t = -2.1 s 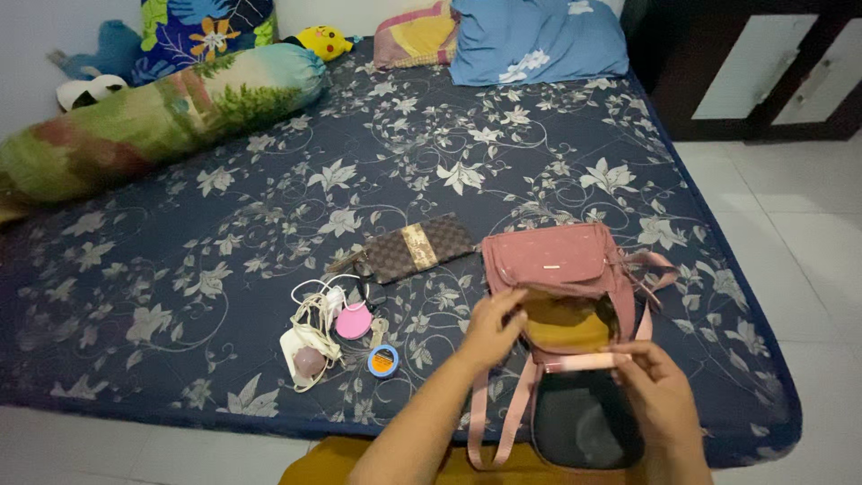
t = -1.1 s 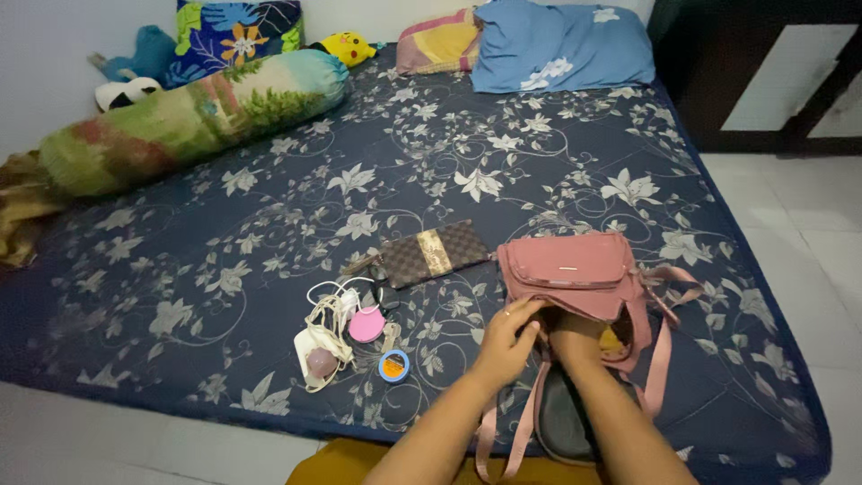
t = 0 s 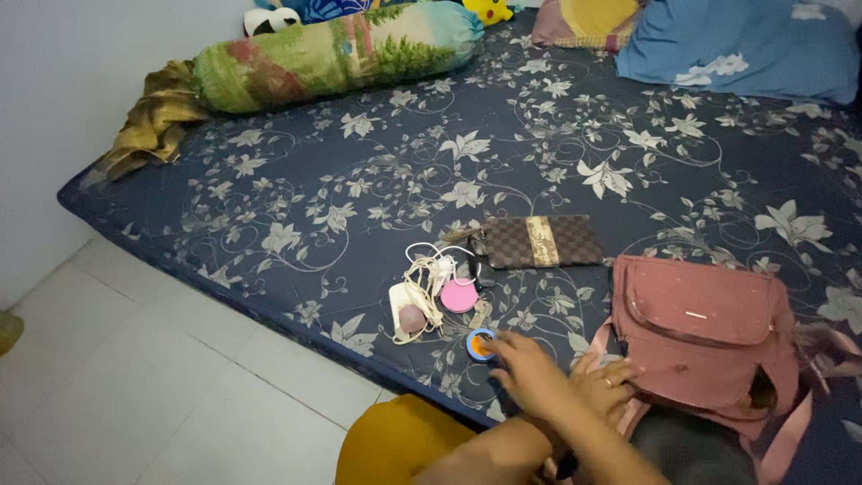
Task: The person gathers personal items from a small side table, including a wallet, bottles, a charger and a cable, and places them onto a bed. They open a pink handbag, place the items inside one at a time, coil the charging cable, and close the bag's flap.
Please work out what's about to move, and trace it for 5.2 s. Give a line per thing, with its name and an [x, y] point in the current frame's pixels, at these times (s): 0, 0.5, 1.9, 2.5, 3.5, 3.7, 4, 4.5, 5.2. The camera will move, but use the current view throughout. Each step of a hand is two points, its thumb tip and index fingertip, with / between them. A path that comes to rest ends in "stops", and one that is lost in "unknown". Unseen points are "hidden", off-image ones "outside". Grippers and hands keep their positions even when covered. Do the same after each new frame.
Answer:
small blue round jar: [481, 345] [535, 333] hidden hidden hidden hidden hidden hidden hidden
bunch of metal keys: [481, 314] [481, 314] [481, 314] [481, 314] [512, 327] [563, 336] [620, 358] [695, 367] hidden
left hand: [644, 407]/[656, 388] [643, 409]/[650, 373] [629, 351]/[644, 322] [624, 395]/[647, 370] [644, 405]/[644, 374] [625, 393]/[633, 360] [604, 397]/[617, 388] [624, 347]/[646, 323] [619, 404]/[641, 380]
right hand: [490, 371]/[484, 336] [551, 332]/[540, 320] [635, 304]/[669, 289] [599, 388]/[596, 378] [509, 311]/[501, 306] [573, 318]/[554, 312] [615, 362]/[604, 354] [674, 366]/[683, 339] [650, 349]/[641, 337]

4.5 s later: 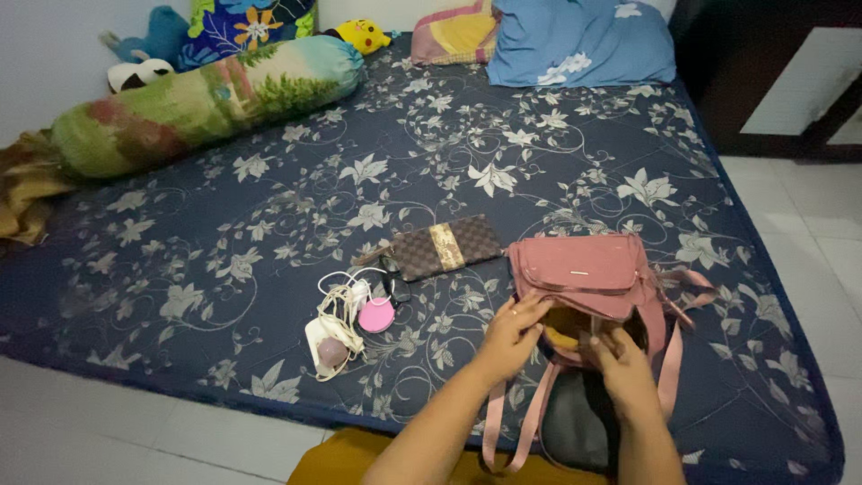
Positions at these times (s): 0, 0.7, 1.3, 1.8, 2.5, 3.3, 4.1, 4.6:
round pink compact: [376, 314] [376, 314] [376, 314] [404, 320] [551, 331] [572, 324] hidden hidden
left hand: [540, 325]/[553, 298] [549, 378]/[562, 351] [577, 369]/[568, 353] [576, 376]/[572, 349] [541, 375]/[558, 352] [539, 325]/[553, 296] [540, 364]/[559, 339] [563, 357]/[574, 332]
right hand: [584, 331]/[587, 305] [562, 321]/[553, 312] [369, 309]/[390, 292] [398, 313]/[398, 311] [574, 351]/[569, 334] [587, 317]/[597, 301] [563, 354]/[559, 342] [423, 342]/[410, 318]

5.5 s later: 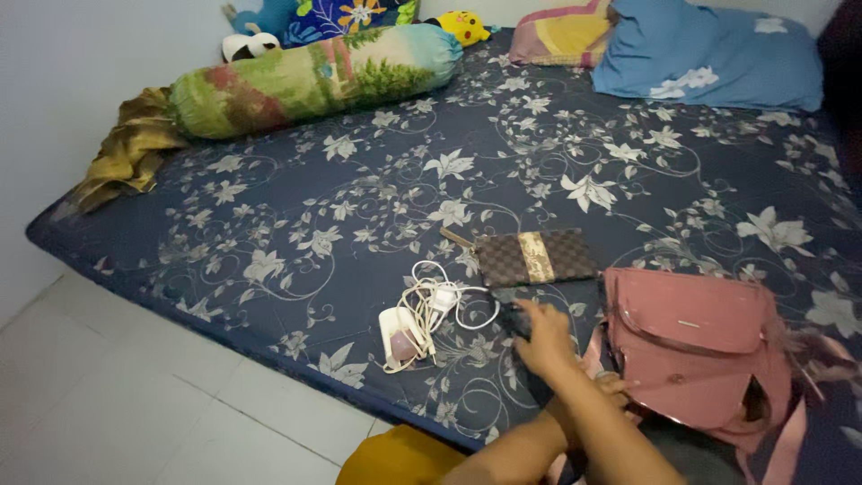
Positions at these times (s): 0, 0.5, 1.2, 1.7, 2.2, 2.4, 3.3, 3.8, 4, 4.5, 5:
black-framed eyeglasses: [513, 321] [607, 322] [685, 416] [675, 366] hidden hidden hidden hidden hidden hidden hidden
white charger with cable: [442, 298] [442, 298] [442, 298] [442, 298] [442, 298] [442, 298] [444, 291] [473, 317] [519, 338] [586, 360] [533, 377]
left hand: [645, 423]/[651, 404] [617, 408]/[634, 371] [624, 354]/[644, 323] [628, 358]/[653, 330] [622, 376]/[648, 348] [612, 401]/[639, 376] [639, 415]/[661, 365] [634, 425]/[658, 374] [625, 446]/[645, 383] [574, 380]/[582, 360] [541, 386]/[539, 358]
right hand: [519, 335]/[509, 286] [613, 365]/[636, 349] [716, 444]/[713, 439] [665, 362]/[697, 331] [655, 377]/[663, 369] [642, 420]/[633, 403] [440, 318]/[421, 280] [471, 318]/[460, 290] [517, 344]/[511, 302] [589, 384]/[593, 347] [569, 392]/[574, 369]

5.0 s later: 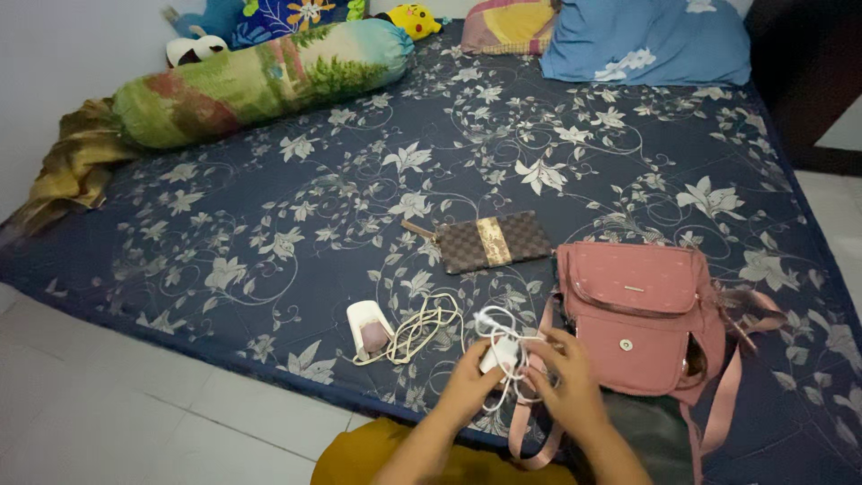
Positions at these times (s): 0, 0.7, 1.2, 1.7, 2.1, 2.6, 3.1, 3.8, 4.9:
white charger with cable: [500, 356] [492, 355] [501, 363] [497, 369] [492, 363] [499, 361] [494, 353] [501, 398] [504, 422]
left hand: [509, 364]/[506, 338] [496, 358]/[495, 335] [505, 369]/[501, 346] [498, 376]/[494, 350] [492, 371]/[489, 348] [495, 362]/[495, 343] [496, 359]/[497, 334] [504, 419]/[520, 382] [504, 429]/[527, 406]
right hand: [533, 366]/[536, 344] [559, 361]/[569, 332] [521, 384]/[514, 363] [557, 354]/[544, 354] [570, 356]/[557, 365] [549, 364]/[546, 361] [526, 383]/[519, 377] [589, 347]/[579, 341] [583, 339]/[569, 342]

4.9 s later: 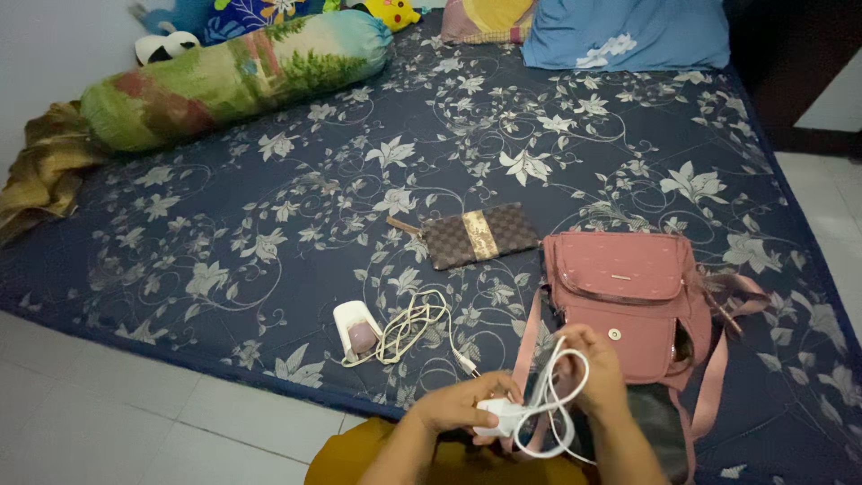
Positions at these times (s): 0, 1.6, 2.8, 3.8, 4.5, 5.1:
white charger with cable: [498, 416] [440, 318] [505, 362] [506, 355] [515, 381] [485, 337]
left hand: [498, 424]/[520, 399] [449, 336]/[423, 299] [497, 373]/[512, 330] [508, 378]/[506, 334] [503, 398]/[517, 354] [494, 356]/[477, 319]
right hand: [574, 329]/[560, 333] [785, 336]/[780, 322] [536, 334]/[524, 326] [530, 384]/[522, 372] [532, 350]/[523, 346] [526, 410]/[518, 387]

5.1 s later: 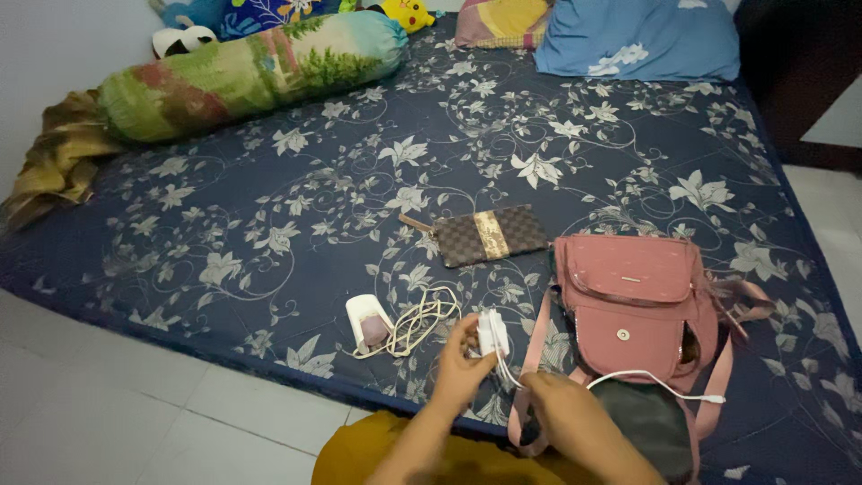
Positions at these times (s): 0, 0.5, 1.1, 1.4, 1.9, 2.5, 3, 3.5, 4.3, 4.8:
white charger with cable: [492, 334] [521, 378] [508, 384] [487, 346] [488, 334] [524, 384] [510, 360] [481, 331] [563, 398] [688, 409]
left hand: [501, 354]/[485, 317] [520, 398]/[529, 357] [500, 401]/[513, 353] [483, 361]/[482, 317] [494, 353]/[476, 311] [516, 393]/[530, 358] [507, 373]/[504, 330] [485, 345]/[472, 311] [545, 389]/[552, 368] [602, 337]/[602, 327]
right hand: [531, 407]/[524, 384] [546, 391]/[539, 379] [580, 367]/[573, 365] [562, 375]/[554, 361] [537, 426]/[524, 393] [556, 378]/[552, 368] [529, 369]/[524, 341] [505, 399]/[496, 378] [579, 391]/[569, 370] [716, 420]/[711, 401]

